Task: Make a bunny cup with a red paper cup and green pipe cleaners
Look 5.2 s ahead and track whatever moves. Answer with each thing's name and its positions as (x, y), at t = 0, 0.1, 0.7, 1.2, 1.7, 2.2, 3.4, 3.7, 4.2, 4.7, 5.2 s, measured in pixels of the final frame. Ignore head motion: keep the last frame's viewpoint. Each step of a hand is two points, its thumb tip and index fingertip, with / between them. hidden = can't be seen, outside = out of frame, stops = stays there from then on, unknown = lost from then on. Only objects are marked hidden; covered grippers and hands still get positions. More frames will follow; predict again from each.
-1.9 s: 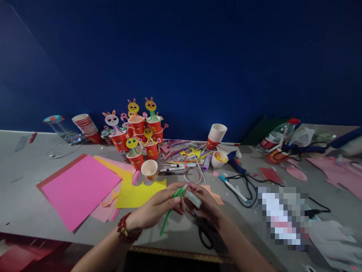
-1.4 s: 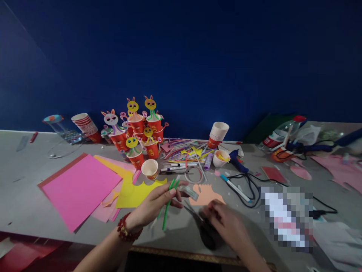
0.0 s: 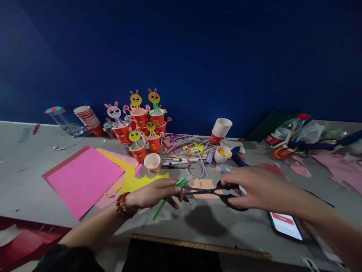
clear tape roll: (191, 199) (192, 200) (198, 205) (199, 206) (200, 206) (200, 204) (193, 190) (195, 192) (194, 193) (193, 190) (193, 187)
black-handled scissors: (216, 192) (216, 192) (219, 194) (219, 196) (217, 196) (218, 193) (202, 214) stops
left hand: (183, 188)/(186, 202) (183, 190)/(186, 203) (189, 191)/(189, 207) (189, 191)/(192, 205) (190, 191)/(191, 207) (189, 191)/(190, 205) (179, 182)/(182, 196) (180, 184)/(184, 199) (181, 185)/(184, 200) (182, 184)/(184, 199) (181, 183)/(185, 197)
right hand: (231, 196)/(229, 194) (231, 196)/(231, 194) (234, 195)/(236, 197) (234, 196)/(235, 197) (229, 199)/(232, 195) (231, 194)/(231, 193) (215, 223)/(211, 218) (210, 195)/(205, 195) (197, 186)/(193, 188) (197, 185)/(193, 189) (198, 186)/(197, 190)

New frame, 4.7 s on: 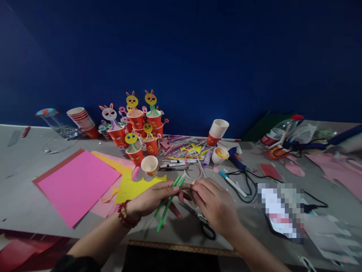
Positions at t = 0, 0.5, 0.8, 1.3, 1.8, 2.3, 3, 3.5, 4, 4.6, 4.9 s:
bundle of green and clear straws: (170, 199) (170, 198) (172, 199) (172, 196) (174, 195) (178, 200) (178, 210) (179, 213) (180, 219) (180, 222) (180, 219)
clear tape roll: (191, 195) (191, 191) (192, 191) (193, 191) (216, 175) stops
left hand: (180, 188)/(183, 203) (179, 187)/(183, 201) (181, 189)/(185, 204) (179, 187)/(183, 200) (180, 183)/(184, 195) (185, 189)/(189, 202) (187, 196)/(190, 215) (189, 200)/(193, 223) (194, 209)/(194, 230) (195, 214)/(199, 238) (193, 208)/(195, 230)
right hand: (195, 189)/(191, 193) (196, 189)/(196, 193) (197, 190)/(198, 193) (195, 191)/(197, 194) (215, 176)/(214, 179) (200, 188)/(197, 180) (192, 188)/(192, 187) (192, 189)/(191, 190) (195, 196)/(190, 196) (192, 199)/(186, 188) (197, 206)/(193, 203)

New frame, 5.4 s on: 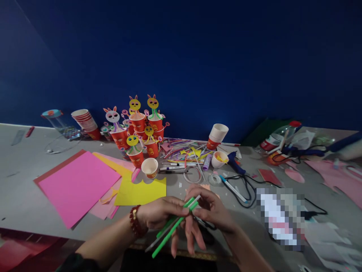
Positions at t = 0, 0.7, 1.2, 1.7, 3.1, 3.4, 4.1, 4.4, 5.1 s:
bundle of green and clear straws: (178, 221) (177, 224) (182, 206) (184, 212) (194, 196) stops
left hand: (188, 209)/(187, 226) (188, 212)/(186, 230) (190, 197)/(195, 207) (193, 199)/(200, 205) (190, 210)/(195, 214) (186, 205)/(187, 206) (186, 204)/(184, 203) (186, 202)/(183, 204) (186, 200)/(182, 202)
right hand: (195, 212)/(189, 202) (196, 217)/(191, 205) (185, 191)/(189, 196) (185, 183)/(193, 193) (195, 176)/(195, 182) (196, 176)/(196, 183) (196, 176)/(197, 184) (197, 177)/(195, 182) (190, 186)/(189, 184)

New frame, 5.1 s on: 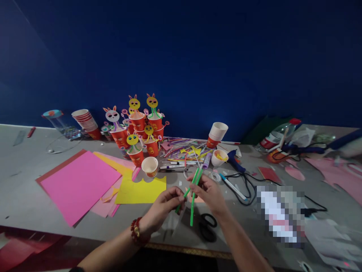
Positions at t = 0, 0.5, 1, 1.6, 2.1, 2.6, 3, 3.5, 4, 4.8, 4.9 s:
bundle of green and clear straws: (191, 193) (190, 192) (189, 191) (190, 192) (181, 198) (176, 198) (183, 190) (188, 188) (189, 185) (183, 182) (182, 180)
left hand: (185, 197)/(182, 200) (184, 196)/(181, 199) (183, 192)/(180, 197) (181, 195)/(178, 198) (182, 202)/(177, 208) (183, 192)/(179, 196) (184, 196)/(180, 198) (181, 191)/(179, 193) (179, 187)/(178, 192) (184, 187)/(179, 187) (183, 185)/(177, 186)
right hand: (189, 183)/(188, 182) (187, 186)/(187, 189) (186, 185)/(186, 188) (186, 187)/(186, 191) (178, 200)/(180, 205) (176, 196)/(180, 199) (179, 192)/(181, 197) (186, 185)/(185, 188) (185, 181)/(184, 183) (188, 181)/(185, 186) (186, 186)/(187, 190)

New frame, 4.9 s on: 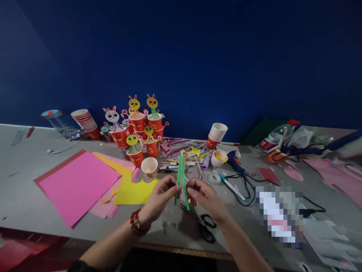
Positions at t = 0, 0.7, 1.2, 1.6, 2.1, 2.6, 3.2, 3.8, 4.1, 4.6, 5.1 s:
bundle of green and clear straws: (182, 181) (178, 182) (176, 184) (185, 204) (181, 196) (181, 187) (186, 199) (173, 184) (174, 189) (169, 186) (175, 181)
left hand: (182, 185)/(177, 186) (182, 187)/(183, 182) (181, 188)/(182, 184) (182, 201)/(189, 200) (182, 197)/(189, 195) (184, 190)/(184, 188) (181, 195)/(191, 193) (181, 191)/(180, 186) (182, 188)/(182, 193) (179, 184)/(178, 191) (181, 186)/(180, 185)
right hand: (186, 186)/(187, 191) (185, 192)/(188, 194) (184, 193)/(188, 196) (186, 196)/(190, 200) (189, 195)/(192, 199) (189, 195)/(193, 203) (189, 192)/(193, 199) (185, 195)/(189, 201) (185, 194)/(192, 203) (185, 196)/(192, 208) (188, 196)/(192, 210)

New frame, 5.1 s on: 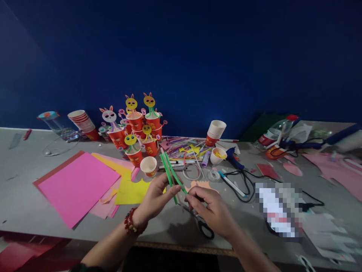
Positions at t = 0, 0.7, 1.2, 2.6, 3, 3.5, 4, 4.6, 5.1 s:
bundle of green and clear straws: (174, 180) (172, 183) (173, 183) (193, 179) (229, 178) (195, 187) (188, 184) (189, 183) (192, 182)
empty red paper cup: (149, 167) (149, 167) (149, 167) (148, 167) (172, 181) (180, 187) (179, 188) (181, 194) (181, 193)
left hand: (179, 185)/(179, 184) (180, 191)/(181, 190) (180, 191)/(183, 189) (152, 171)/(143, 158) (167, 191)/(170, 169) (176, 198)/(178, 173) (175, 203)/(177, 175) (178, 207)/(179, 178) (178, 208)/(180, 178)
right hand: (187, 194)/(192, 208) (187, 198)/(188, 205) (188, 193)/(187, 195) (196, 168)/(196, 170) (239, 175)/(234, 173) (196, 187)/(190, 185) (190, 181)/(188, 184) (191, 181)/(189, 182) (192, 181)/(192, 182)

